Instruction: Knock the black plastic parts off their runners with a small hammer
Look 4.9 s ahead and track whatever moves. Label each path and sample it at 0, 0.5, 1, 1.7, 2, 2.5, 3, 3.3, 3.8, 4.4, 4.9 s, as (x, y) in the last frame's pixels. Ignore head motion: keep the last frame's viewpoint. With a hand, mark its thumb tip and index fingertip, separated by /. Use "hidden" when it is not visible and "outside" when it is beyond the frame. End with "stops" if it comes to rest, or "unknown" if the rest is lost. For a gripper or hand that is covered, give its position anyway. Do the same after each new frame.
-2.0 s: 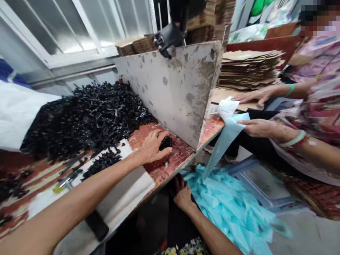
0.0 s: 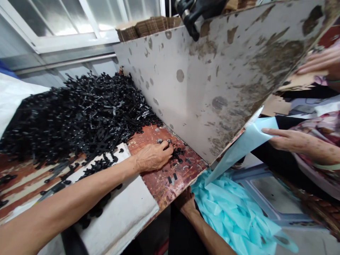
left hand: (168, 155)/(169, 151) (151, 125)/(153, 124) (152, 161)/(159, 162) (150, 150)/(152, 151) (149, 156)/(151, 160) (157, 150)/(158, 151) (154, 143)/(155, 146) (158, 149)/(162, 148) (161, 155)/(165, 159) (157, 141)/(159, 140) (167, 160)/(167, 162)

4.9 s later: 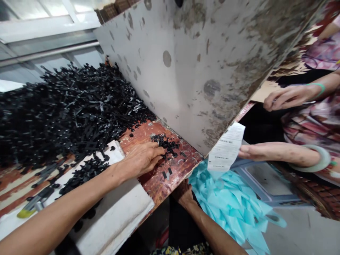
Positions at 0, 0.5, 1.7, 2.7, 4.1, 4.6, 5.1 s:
left hand: (160, 155)/(161, 158) (145, 129)/(146, 127) (152, 158)/(157, 163) (159, 147)/(165, 149) (162, 142)/(167, 144) (155, 127)/(156, 124) (166, 149)/(179, 146)
right hand: (171, 185)/(174, 179) (182, 178)/(184, 171) unknown

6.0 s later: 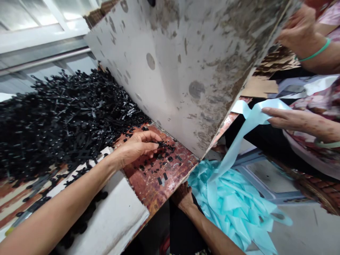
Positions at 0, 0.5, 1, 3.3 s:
left hand: (160, 146)/(159, 141) (137, 122)/(135, 114) (157, 157)/(158, 159) (161, 145)/(173, 142)

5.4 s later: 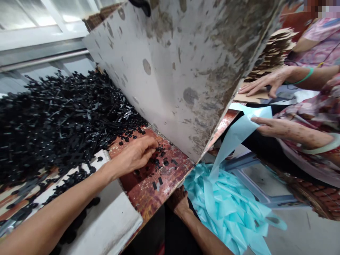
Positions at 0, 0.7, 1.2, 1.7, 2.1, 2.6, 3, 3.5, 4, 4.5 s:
small heap of black plastic bits: (159, 155) (159, 155) (159, 155) (159, 155) (159, 155) (159, 155) (159, 155) (159, 155) (159, 155) (148, 160)
left hand: (152, 149)/(155, 152) (156, 156)/(161, 159) (161, 148)/(164, 151) (163, 153)/(165, 154) (159, 155)/(162, 156) (160, 153)/(160, 156) (134, 124)/(135, 122) (163, 161)/(162, 167) (125, 128)/(126, 127) (153, 161)/(139, 151)

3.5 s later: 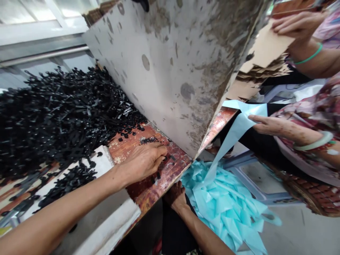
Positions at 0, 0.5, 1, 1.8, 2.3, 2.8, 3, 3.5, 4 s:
small heap of black plastic bits: (156, 153) (156, 153) (149, 152) (157, 148) (162, 152) (164, 155) (167, 151) (164, 149) (165, 148)
left hand: (161, 156)/(161, 162) (125, 123)/(126, 123) (152, 156)/(138, 146) (158, 149)/(152, 135) (160, 156)/(160, 138) (168, 162)/(172, 147) (173, 155)/(175, 143) (171, 149)/(172, 146) (171, 149)/(170, 147)

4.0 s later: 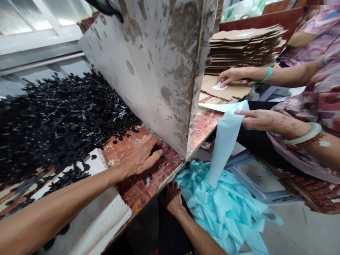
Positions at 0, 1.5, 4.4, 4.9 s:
small heap of black plastic bits: (155, 149) hidden (149, 163) (149, 163)
left hand: (161, 150)/(162, 148) (172, 159)/(171, 157) unknown
right hand: (162, 192)/(164, 181) (160, 189)/(163, 180) (165, 211)/(170, 199) (169, 208)/(172, 200)

